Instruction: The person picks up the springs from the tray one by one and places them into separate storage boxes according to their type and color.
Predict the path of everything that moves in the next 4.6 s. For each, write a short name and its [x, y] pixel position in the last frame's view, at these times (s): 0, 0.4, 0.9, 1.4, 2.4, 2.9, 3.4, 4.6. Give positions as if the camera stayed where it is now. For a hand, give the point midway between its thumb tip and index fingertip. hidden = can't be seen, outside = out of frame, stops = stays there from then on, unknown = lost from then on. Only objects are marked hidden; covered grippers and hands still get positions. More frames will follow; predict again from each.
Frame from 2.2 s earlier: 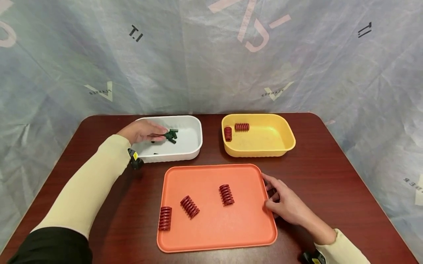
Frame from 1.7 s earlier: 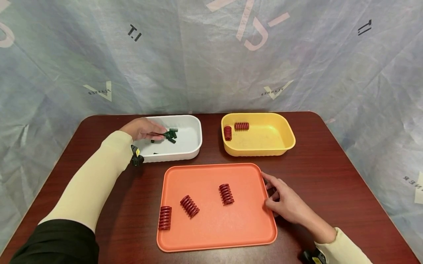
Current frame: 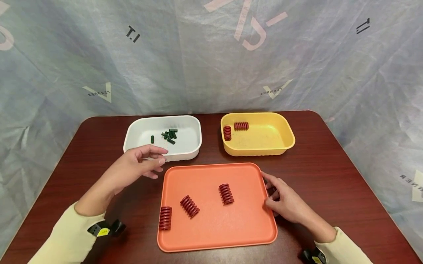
left hand: [166, 158] [163, 173] [166, 183] stops
right hand: [264, 187] [264, 187] [264, 188] [264, 187] [263, 181] [246, 181] [231, 188] [231, 191]

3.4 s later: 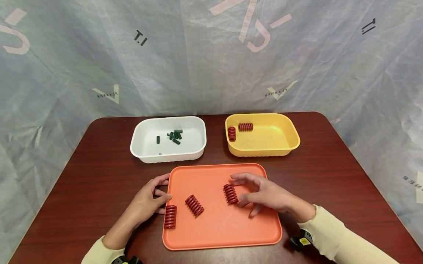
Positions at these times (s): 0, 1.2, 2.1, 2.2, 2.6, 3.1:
large red spring: [231, 194] [234, 192] [241, 170] [242, 163] [247, 143] hidden
right hand: [235, 188] [235, 191] [243, 163] [244, 157] [249, 136] unknown

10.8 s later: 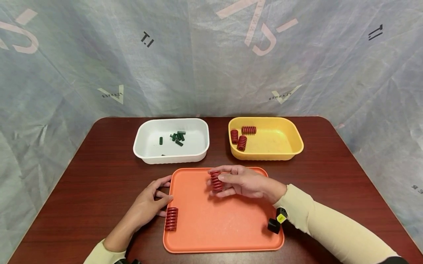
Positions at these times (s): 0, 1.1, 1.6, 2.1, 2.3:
large red spring: [217, 182] [245, 144] [250, 133] [254, 131] hidden
right hand: [214, 175] [243, 141] [249, 129] [255, 126] unknown

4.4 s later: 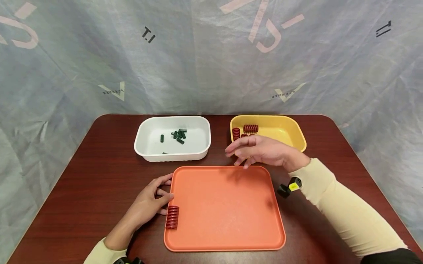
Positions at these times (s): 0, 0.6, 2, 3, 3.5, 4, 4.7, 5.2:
large red spring: [172, 217] [172, 217] [174, 220] [192, 207] [194, 199] [202, 186] [227, 162] [239, 146]
right hand: [233, 154] [196, 191] [178, 209] [195, 201] [196, 195] [206, 182] [231, 158] [243, 140]

